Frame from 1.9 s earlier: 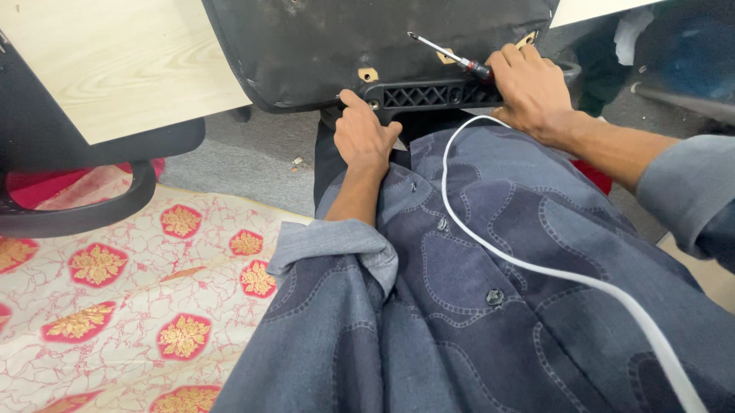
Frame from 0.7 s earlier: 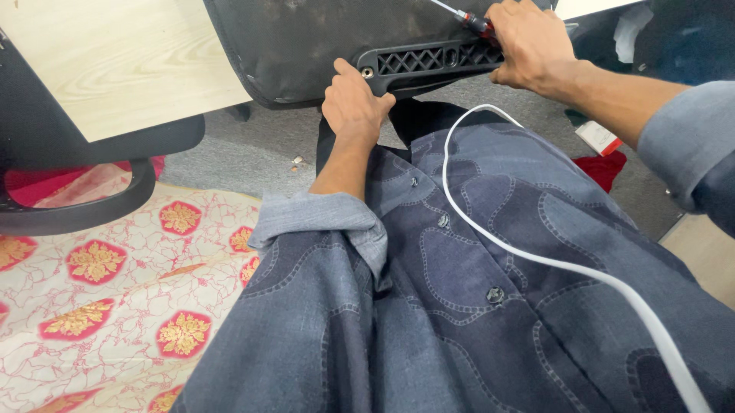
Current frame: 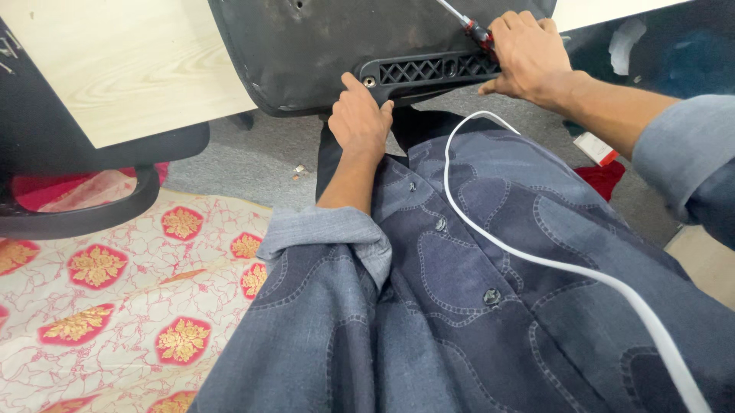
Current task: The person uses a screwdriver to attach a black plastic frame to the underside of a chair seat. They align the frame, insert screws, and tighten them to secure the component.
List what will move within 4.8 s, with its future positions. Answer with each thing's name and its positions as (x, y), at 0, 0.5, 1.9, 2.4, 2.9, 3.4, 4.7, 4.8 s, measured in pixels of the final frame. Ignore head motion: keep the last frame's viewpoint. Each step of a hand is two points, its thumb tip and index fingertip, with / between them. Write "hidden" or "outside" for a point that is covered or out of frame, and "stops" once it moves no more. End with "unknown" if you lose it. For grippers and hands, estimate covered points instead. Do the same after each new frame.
screwdriver with red and black handle: (469, 24) (422, 36) (213, 20) (218, 9) (213, 12) (190, 14) (423, 35) (428, 42)
black plastic lattice armrest frame: (450, 69) (430, 85) (429, 79) stops
small metal screw: hidden hidden (67, 86) (69, 82) (85, 95) (189, 75) (384, 70) (390, 74)
left hand: (390, 104)/(353, 91) (342, 112)/(316, 119) (79, 95)/(80, 96) (77, 92)/(78, 95) (68, 85)/(84, 85) (201, 76)/(210, 79) (300, 69)/(309, 73) (297, 78)/(305, 82)
right hand: (482, 91)/(500, 36) (422, 81)/(453, 52) (220, 39)/(249, 28) (225, 31)/(254, 18) (221, 36)/(251, 25) (204, 55)/(261, 63) (392, 77)/(404, 75) (397, 84)/(408, 82)

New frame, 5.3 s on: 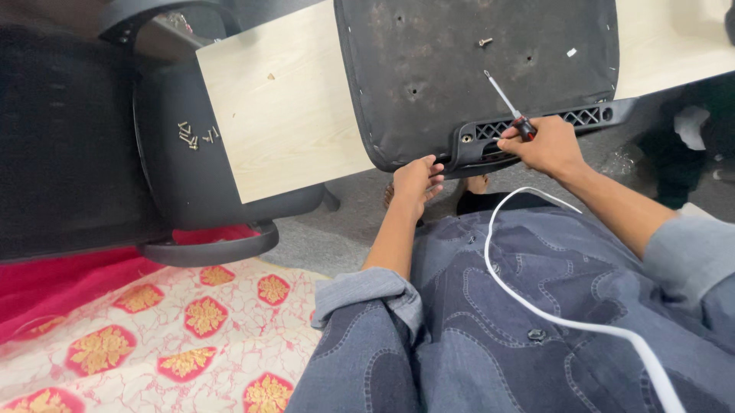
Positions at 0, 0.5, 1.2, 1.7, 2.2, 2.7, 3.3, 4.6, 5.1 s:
screwdriver with red and black handle: (516, 115) (467, 121) (458, 131) (451, 134) (450, 135) (456, 136) (456, 131) (461, 131) (471, 121)
small metal screw: (496, 139) (460, 140) hidden hidden hidden hidden hidden hidden hidden
left hand: (431, 160)/(436, 160) (423, 169)/(429, 169) (427, 163)/(433, 164) (436, 171)/(441, 170) (433, 169)/(437, 170) (430, 165)/(435, 167) (428, 168)/(432, 169) (425, 170)/(429, 171) (420, 167)/(424, 169)
right hand: (502, 144)/(510, 142) (468, 145)/(474, 139) (463, 149)/(471, 141) (464, 146)/(469, 141) (467, 145)/(471, 139) (475, 146)/(472, 137) (480, 142)/(484, 134) (486, 145)/(491, 135) (491, 141)/(500, 135)

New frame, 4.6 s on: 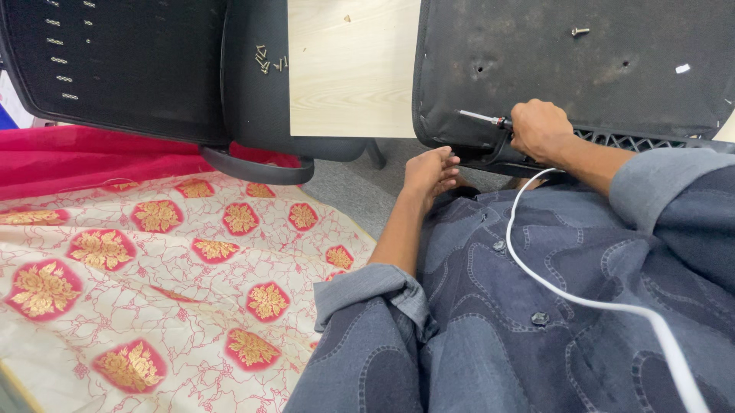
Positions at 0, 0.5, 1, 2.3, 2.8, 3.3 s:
screwdriver with red and black handle: (496, 120) (509, 113) (491, 135) (506, 106) hidden hidden
left hand: (446, 151)/(452, 153) (443, 147)/(447, 150) (443, 148)/(448, 151) (450, 151)/(454, 154) (480, 153)/(482, 154) (485, 153)/(486, 156)
right hand: (517, 141)/(525, 131) (523, 138)/(536, 135) (523, 140)/(520, 137) (511, 128)/(522, 124) (573, 155)/(578, 140) (588, 163)/(591, 152)

